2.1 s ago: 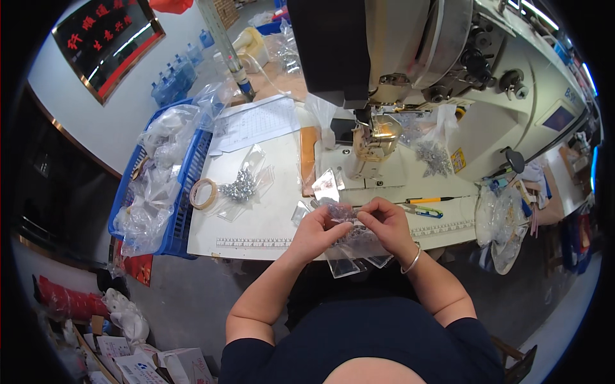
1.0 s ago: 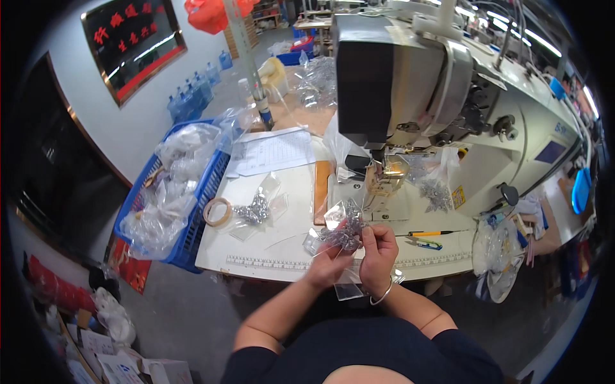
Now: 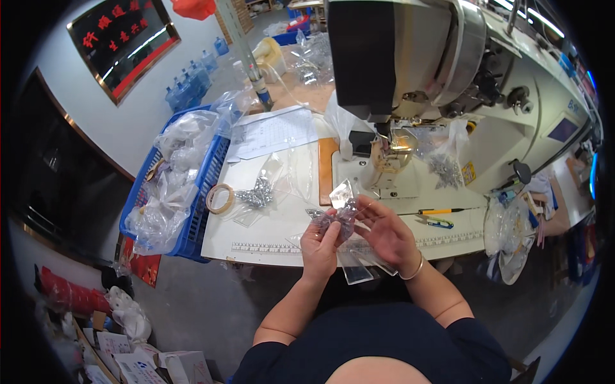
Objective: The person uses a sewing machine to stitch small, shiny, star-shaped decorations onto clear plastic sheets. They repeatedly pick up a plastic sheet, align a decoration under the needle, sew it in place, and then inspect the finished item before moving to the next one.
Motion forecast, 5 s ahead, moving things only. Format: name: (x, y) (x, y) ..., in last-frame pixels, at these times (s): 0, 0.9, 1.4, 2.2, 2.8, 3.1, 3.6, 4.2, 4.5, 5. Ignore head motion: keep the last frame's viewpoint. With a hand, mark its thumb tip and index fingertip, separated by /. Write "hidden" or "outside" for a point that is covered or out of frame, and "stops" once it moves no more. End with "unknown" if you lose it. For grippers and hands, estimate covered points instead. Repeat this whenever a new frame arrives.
silver butterfly decoration with clear plastic piece: (335, 220) (329, 223) (329, 226) (344, 229) (345, 221) (348, 222) (356, 224) (361, 230) (360, 230) (354, 225)
left hand: (335, 224)/(333, 209) (326, 230)/(323, 217) (331, 230)/(322, 221) (350, 242)/(337, 224) (336, 224)/(331, 199) (339, 227)/(332, 204) (340, 219)/(351, 200) unknown
right hand: (393, 209)/(362, 198) (358, 218)/(360, 217) (360, 220)/(361, 218) (367, 234)/(351, 218) (403, 205)/(379, 194) (398, 199)/(385, 198) (366, 219)/(360, 200) (354, 215)/(358, 210) (353, 215)/(358, 211) (361, 201)/(363, 204)

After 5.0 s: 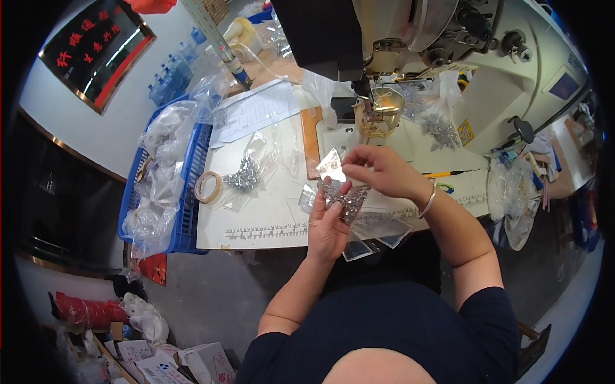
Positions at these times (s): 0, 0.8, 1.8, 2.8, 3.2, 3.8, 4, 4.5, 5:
silver butterfly decoration with clear plastic piece: (344, 198) (342, 202) (342, 196) (315, 182) (342, 192) (356, 170) (363, 144) (371, 113) (371, 119)
left hand: (337, 205)/(330, 179) (342, 207)/(332, 181) (344, 206)/(316, 176) (315, 190)/(309, 183) (345, 199)/(336, 196) (358, 181)/(345, 161) (357, 154)/(343, 142) (360, 119)/(349, 110) (358, 133)/(353, 129)
right hand: (347, 171)/(350, 175) (359, 205)/(360, 198) (349, 195)/(356, 195) (360, 215)/(357, 197) (364, 189)/(362, 186) (380, 159)/(386, 158) (386, 128)/(391, 130) (389, 98)/(393, 107) (377, 101)/(383, 107)

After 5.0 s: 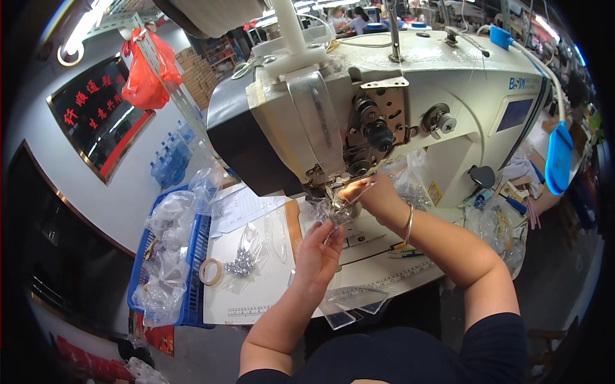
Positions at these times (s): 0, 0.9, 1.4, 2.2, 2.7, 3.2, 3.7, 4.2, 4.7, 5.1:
silver butterfly decoration with clear plastic piece: (336, 209) (335, 202) (336, 201) (336, 245) (329, 260) (332, 267) (329, 270) (330, 278) (341, 294) (343, 294)
yellow-green thread snips: (406, 253) (406, 253) (406, 253) hidden hidden (357, 264) (372, 249) (387, 245) (359, 280) (353, 279)
left hand: (327, 224)/(323, 220) (323, 209)/(314, 202) (320, 208)/(311, 200) (329, 258)/(325, 248) (322, 271)/(317, 261) (323, 278)/(317, 268) (322, 281)/(317, 270) (332, 289)/(323, 273) (339, 305)/(343, 304) (340, 306)/(344, 304)
right hand: (340, 193)/(347, 196) (347, 189)/(348, 185) (345, 187)/(346, 181) (373, 234)/(371, 233) (416, 246)/(412, 241) (361, 270)/(353, 255) (374, 255)/(372, 239) (387, 250)/(385, 232) (371, 284)/(361, 272) (363, 286)/(353, 275)

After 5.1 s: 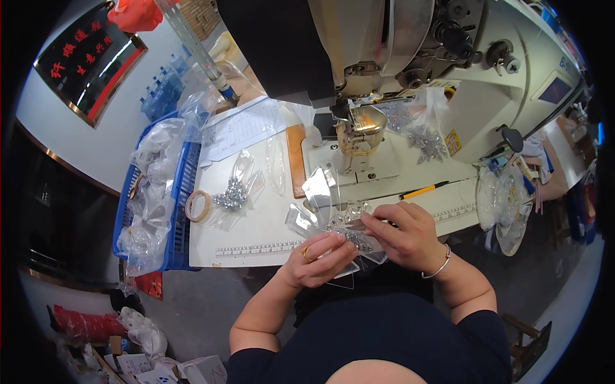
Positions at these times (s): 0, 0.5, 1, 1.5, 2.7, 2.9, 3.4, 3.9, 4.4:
silver butterfly decoration with clear plastic piece: (351, 238) (350, 236) (351, 221) (332, 211) (335, 219) (334, 220) (332, 219) (309, 216) (231, 194)
yellow-green thread snips: (369, 222) (365, 220) (385, 216) (385, 186) (351, 216) (347, 217) (345, 219) (363, 206) (431, 197)
left hand: (347, 252)/(352, 251) (347, 249)/(354, 248) (333, 238)/(314, 201) (323, 217)/(322, 200) (334, 224)/(333, 205) (332, 225)/(329, 205) (330, 223)/(328, 206) (304, 220)/(302, 203) (226, 199)/(225, 195)
right hand: (375, 231)/(368, 216) (373, 228)/(372, 213) (369, 233)/(370, 223) (372, 196)/(373, 178) (368, 222)/(362, 211) (364, 223)/(358, 212) (360, 222)/(357, 213) (380, 207)/(380, 197) (437, 192)/(437, 185)

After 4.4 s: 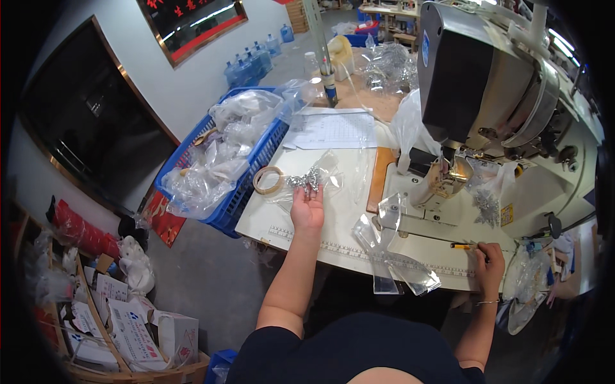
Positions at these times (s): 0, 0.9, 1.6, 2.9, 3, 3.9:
clear plastic piece: (384, 247) (384, 247) (384, 236) (396, 244) (395, 243) (368, 226)
left hand: (300, 185)/(299, 181) (324, 192)/(304, 167) (387, 215)/(382, 200) (402, 259)/(411, 240) (394, 247)/(405, 237) (355, 223)/(356, 218)
right hand: (480, 252)/(482, 246) (482, 256)/(488, 247) (393, 220)/(397, 203) (440, 207)/(444, 193) (437, 209)/(438, 195) (485, 208)/(488, 204)

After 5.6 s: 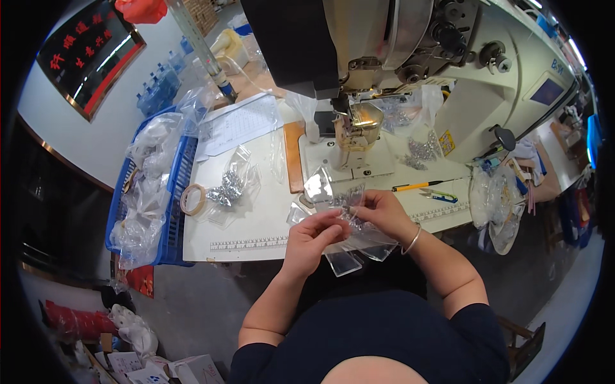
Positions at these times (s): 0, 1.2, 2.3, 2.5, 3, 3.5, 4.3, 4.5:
silver butterfly decoration: (350, 204) (348, 216) (346, 215) (346, 213) (347, 210) (342, 214) stops
left hand: (336, 228)/(339, 212) (335, 224)/(326, 216) (339, 219)/(317, 201) (341, 223)/(338, 209) (334, 223)/(336, 210) (335, 218)/(339, 216) stops

